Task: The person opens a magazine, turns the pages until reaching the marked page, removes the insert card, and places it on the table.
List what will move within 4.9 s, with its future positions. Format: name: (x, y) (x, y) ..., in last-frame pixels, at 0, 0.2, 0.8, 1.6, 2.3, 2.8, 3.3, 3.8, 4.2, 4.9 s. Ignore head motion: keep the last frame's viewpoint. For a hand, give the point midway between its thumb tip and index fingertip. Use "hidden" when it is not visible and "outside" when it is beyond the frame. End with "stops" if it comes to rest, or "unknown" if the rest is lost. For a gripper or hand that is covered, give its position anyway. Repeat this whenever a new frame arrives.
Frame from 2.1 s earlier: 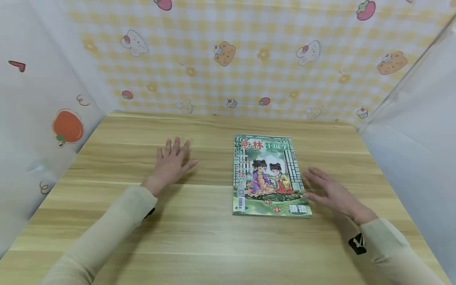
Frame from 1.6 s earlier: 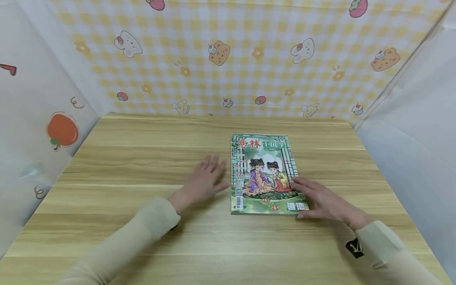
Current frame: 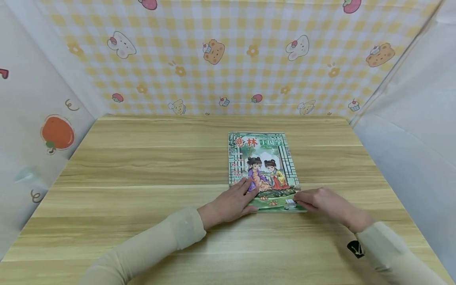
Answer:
green illustrated magazine: (262, 171) (262, 171) (262, 172) (262, 172) (260, 169) (260, 169) (255, 169) (240, 168) (231, 169) (231, 169)
left hand: (256, 200) (256, 200) (269, 201) (268, 191) (258, 177) (248, 171) (240, 177) (229, 182) (224, 187) (224, 189)

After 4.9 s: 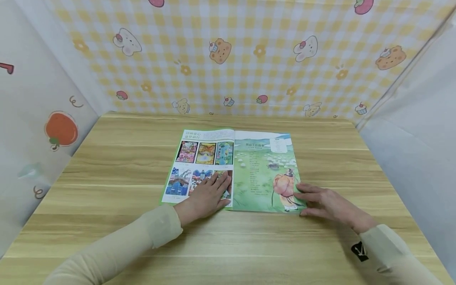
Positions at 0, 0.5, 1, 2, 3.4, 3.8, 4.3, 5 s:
right hand: (297, 207) (298, 203) (301, 208) (306, 208) (308, 200) (303, 202) (295, 205) (295, 206)

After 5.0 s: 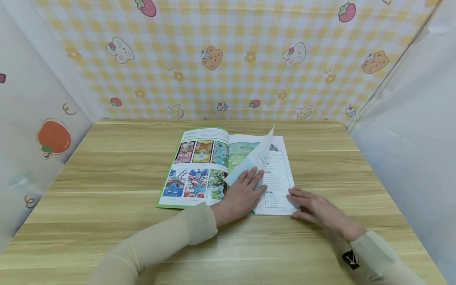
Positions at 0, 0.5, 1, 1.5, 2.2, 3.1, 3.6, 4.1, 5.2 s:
left hand: (261, 193) (252, 193) (241, 192) (226, 192) (210, 192) stops

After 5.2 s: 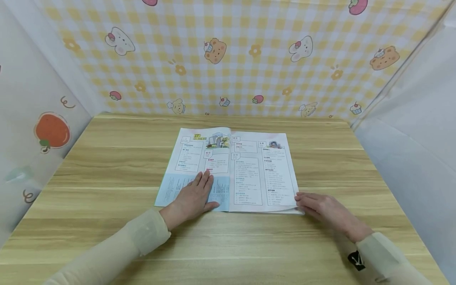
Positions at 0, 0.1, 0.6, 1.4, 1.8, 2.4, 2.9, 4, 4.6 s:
right hand: (300, 210) (299, 209) (301, 205) (304, 201) (304, 201) (304, 202) (304, 202) (291, 205) (291, 207)

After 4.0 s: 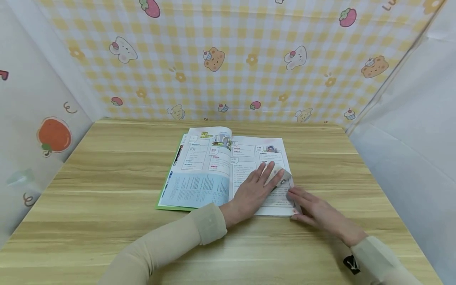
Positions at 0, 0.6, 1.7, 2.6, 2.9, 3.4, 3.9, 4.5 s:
left hand: (270, 182) (262, 193) (246, 191) (221, 191) (212, 191) (209, 192) stops

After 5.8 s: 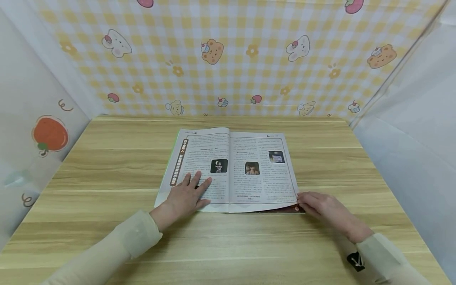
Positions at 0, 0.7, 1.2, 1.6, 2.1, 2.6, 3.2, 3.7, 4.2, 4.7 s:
left hand: (206, 191) (210, 190) (214, 188) (221, 188) (255, 199) (280, 199) (277, 189) (275, 182) (275, 181) (269, 190)
right hand: (298, 205) (301, 201) (301, 200) (301, 199) (300, 201) (300, 201) (304, 196) (295, 205) stops

